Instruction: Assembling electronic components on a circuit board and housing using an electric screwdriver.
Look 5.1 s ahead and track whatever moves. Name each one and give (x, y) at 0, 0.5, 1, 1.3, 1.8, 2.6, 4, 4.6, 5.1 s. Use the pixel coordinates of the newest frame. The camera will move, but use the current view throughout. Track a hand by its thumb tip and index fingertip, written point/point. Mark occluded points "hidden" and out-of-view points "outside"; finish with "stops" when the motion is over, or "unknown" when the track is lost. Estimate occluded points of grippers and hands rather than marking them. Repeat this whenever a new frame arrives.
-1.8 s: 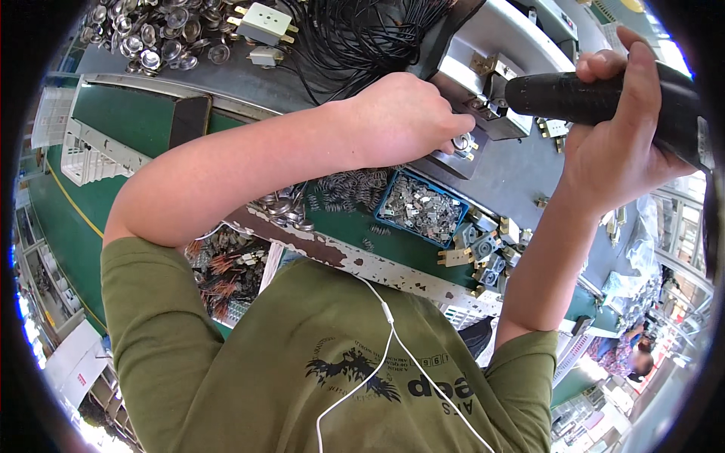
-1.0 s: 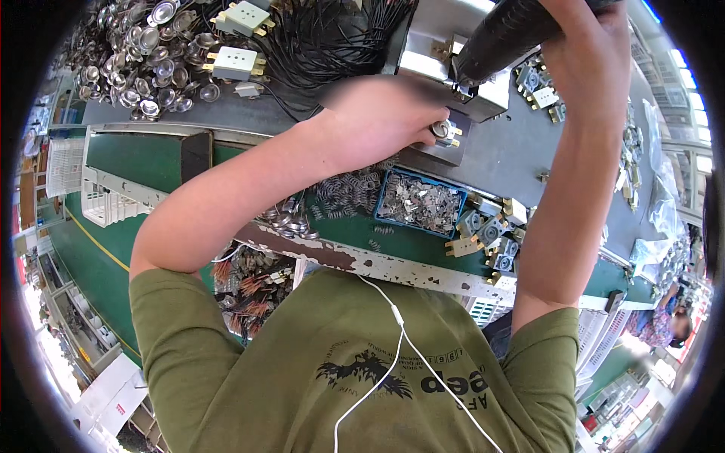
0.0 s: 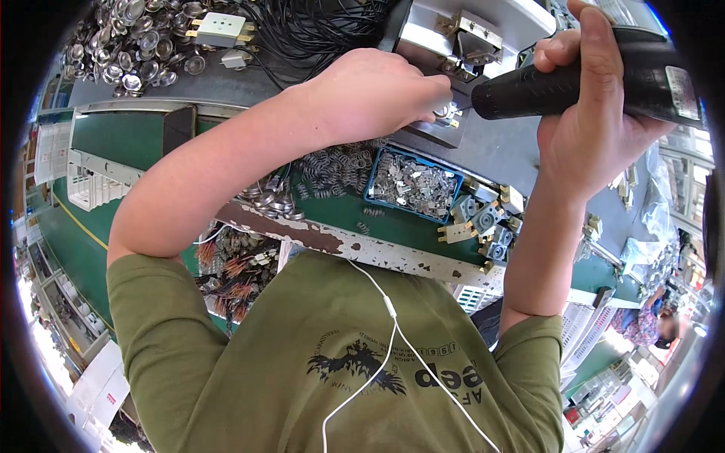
black electric screwdriver: (578, 85) (553, 77) (540, 84) (572, 95) (601, 62) (596, 39) (480, 44) (536, 23) (615, 78)
gray pronged housing with metal cap: (445, 113) (444, 107) (444, 109) (436, 104) (436, 104) (436, 104) (445, 110) (443, 108) (433, 132)
left hand: (426, 116)/(423, 95) (427, 115)/(424, 95) (422, 118)/(428, 99) (397, 183)/(395, 182) (411, 189)/(416, 187) (416, 186)/(427, 181) (419, 105)/(417, 91) (418, 115)/(412, 92) (412, 140)/(432, 124)
right hand: (577, 24)/(579, 20) (556, 23)/(563, 21) (595, 66)/(598, 66) (628, 97)/(630, 96) unknown

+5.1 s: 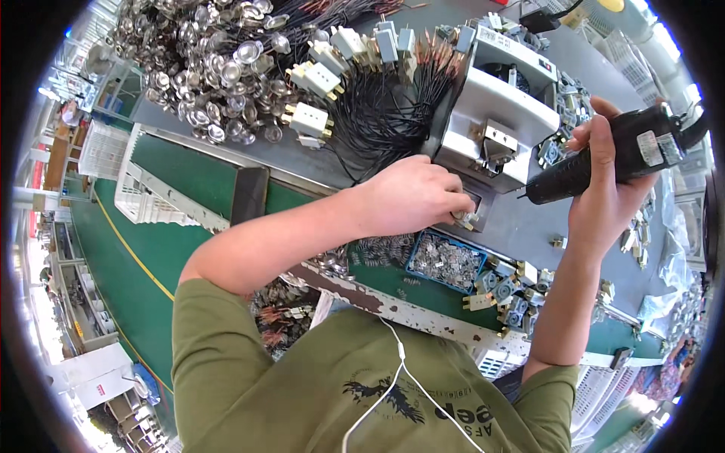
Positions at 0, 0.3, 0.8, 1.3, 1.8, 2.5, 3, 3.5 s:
black electric screwdriver: (600, 161) (592, 123) stops
gray pronged housing with metal cap: (464, 217) (480, 140) hidden hidden hidden hidden hidden hidden
gray housing with brass prongs: (558, 242) (558, 242) (565, 244) (537, 228) (509, 214) (468, 197) (458, 195) (458, 195)
small tangled coil springs: hidden hidden hidden hidden hidden (420, 165) (434, 180) (442, 173)
left hand: (448, 222)/(464, 210) (450, 141)/(474, 133) (431, 101)/(438, 83) (419, 172)/(422, 171) (413, 175)/(418, 172) (412, 171)/(421, 159) (430, 189)/(438, 170) (429, 180)/(434, 163)
right hand: (597, 120)/(631, 94) (607, 163)/(654, 145) (568, 256)/(571, 223) (541, 235)/(546, 223) (517, 228)/(517, 210) (472, 213)/(474, 193) (452, 206)/(456, 179) (449, 185)/(456, 177)

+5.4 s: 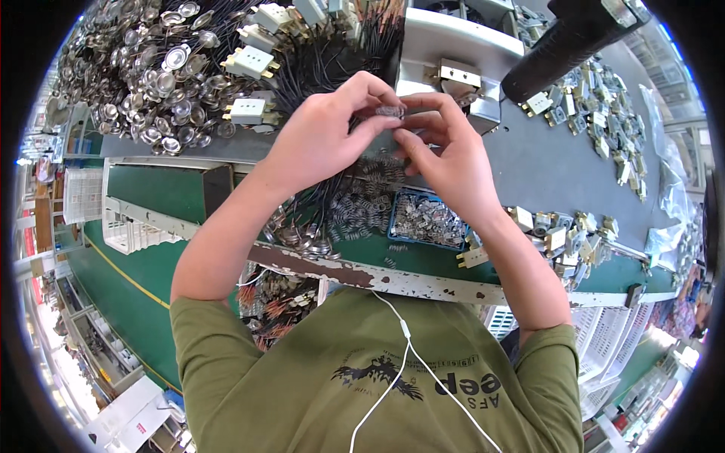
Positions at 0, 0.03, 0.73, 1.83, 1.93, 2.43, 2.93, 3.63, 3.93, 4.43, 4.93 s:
gray housing with brass prongs: (430, 150) (430, 150) (430, 150) (430, 150) (430, 150) (430, 150) (430, 150) (430, 150) (445, 151) (449, 151) (444, 147)
small tangled coil springs: (391, 112) (391, 112) (396, 103) (408, 115) (401, 116) hidden hidden hidden hidden hidden hidden
round metal cap with black wires: hidden hidden hidden hidden hidden hidden (411, 270) (495, 185) (485, 213) (483, 217) (500, 194)
left hand: (391, 122)/(387, 101) (392, 123)/(388, 101) (383, 114)/(390, 87) (394, 121)/(409, 102) (389, 123)/(403, 106) (344, 112)/(348, 88) (306, 164)/(312, 149) (377, 131)/(386, 114) (439, 150)/(440, 139) (436, 152)/(439, 144) (436, 185)/(436, 173)
right hand: (402, 130)/(403, 106) (402, 131)/(403, 108) (423, 114)/(416, 106) (409, 132)/(413, 121) (408, 134)/(416, 121) (336, 198)/(352, 197) (373, 199)/(374, 193) (483, 194)/(470, 174) (466, 212)/(461, 174) (468, 239)/(478, 188) (484, 198)/(482, 175)

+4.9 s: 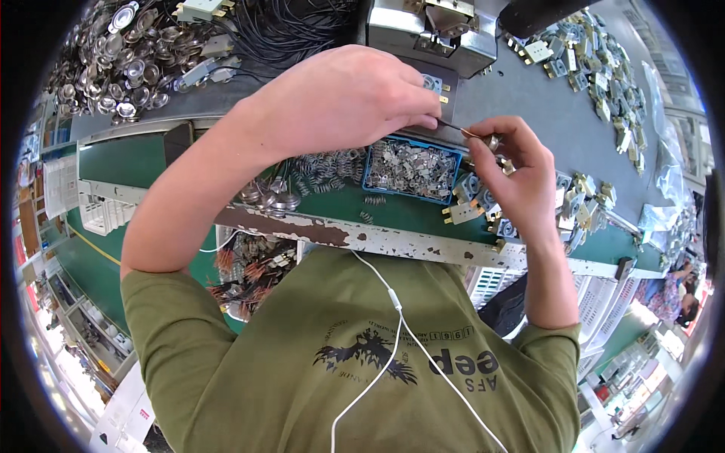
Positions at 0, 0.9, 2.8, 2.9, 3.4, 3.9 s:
round metal cap with black wires: (494, 143) (460, 121) (446, 125) (442, 128) (410, 163) (418, 87)
left hand: (417, 129)/(417, 114) (399, 109)/(394, 96) (418, 126)/(395, 102) (416, 126)/(394, 102) (383, 172)/(417, 149) (409, 101)/(418, 80)
right hand: (473, 147)/(472, 120) (478, 113)/(451, 89) (450, 132)/(441, 96) (447, 135)/(435, 101) (451, 132)/(451, 76) (600, 70)/(644, 37)

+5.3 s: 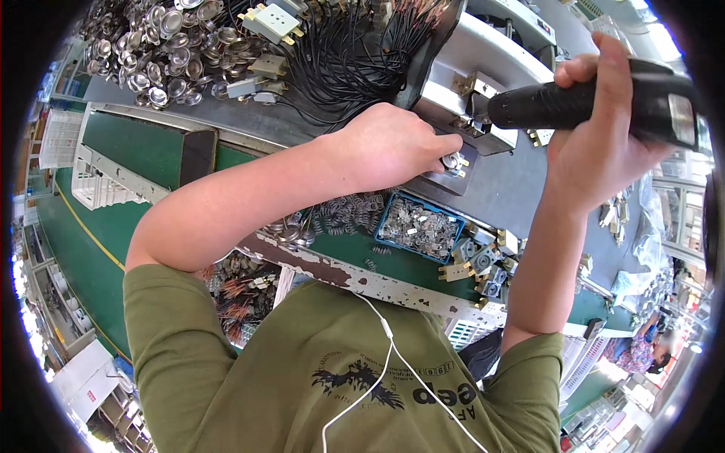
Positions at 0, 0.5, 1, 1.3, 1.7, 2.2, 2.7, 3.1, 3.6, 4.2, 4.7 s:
black electric screwdriver: (583, 104) (577, 153) (561, 151) (554, 148) (546, 147) (573, 152) (609, 191) (599, 129) (589, 91) (563, 113) (553, 118)
left hand: (436, 168)/(433, 149) (436, 164)/(438, 147) (435, 167)/(441, 144) (435, 167)/(438, 146) (440, 157)/(443, 138) (441, 168)/(453, 153) (421, 231)/(420, 228) (428, 242)/(433, 232) (423, 239)/(434, 232) (427, 165)/(427, 155) (422, 164)/(426, 156)
right hand: (610, 39)/(613, 39) (625, 114)/(620, 94) (574, 95)/(574, 87) (562, 93)/(562, 82) (565, 107)/(558, 96) (638, 165)/(633, 149) (691, 193)/(682, 143) (641, 90)/(636, 80) (581, 28)/(626, 32) (578, 49)/(603, 40) (532, 56)/(555, 54)

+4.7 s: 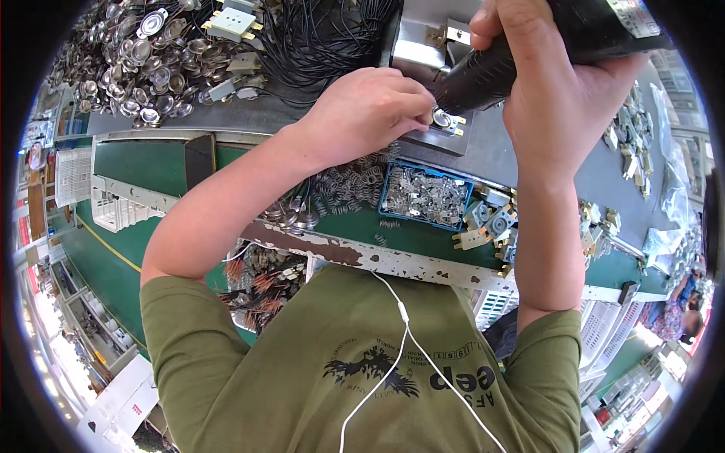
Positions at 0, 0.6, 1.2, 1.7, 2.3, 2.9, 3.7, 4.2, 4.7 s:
black electric screwdriver: (532, 48) (462, 53) (488, 48) (568, 94) (568, 37) stops
gray housing with brass prongs: (446, 120) (445, 115) (446, 118) (456, 125) (218, 75) (224, 96) stops
gray housing with brass prongs: hidden hidden hidden hidden (487, 209) (500, 146) (414, 124) stops
left hand: (416, 128)/(417, 119) (417, 122)/(416, 115) (422, 127)/(412, 106) (431, 136)/(441, 117) (227, 89)/(217, 68) (348, 106)/(348, 101) (314, 76)/(315, 61) (289, 150)/(298, 147) (298, 173)/(327, 159)
right hand: outside outside outside (628, 113)/(660, 101) (511, 237)/(491, 220) (497, 165)/(513, 113) (430, 160)/(405, 139) (345, 186)/(329, 174) (379, 188)/(350, 179)

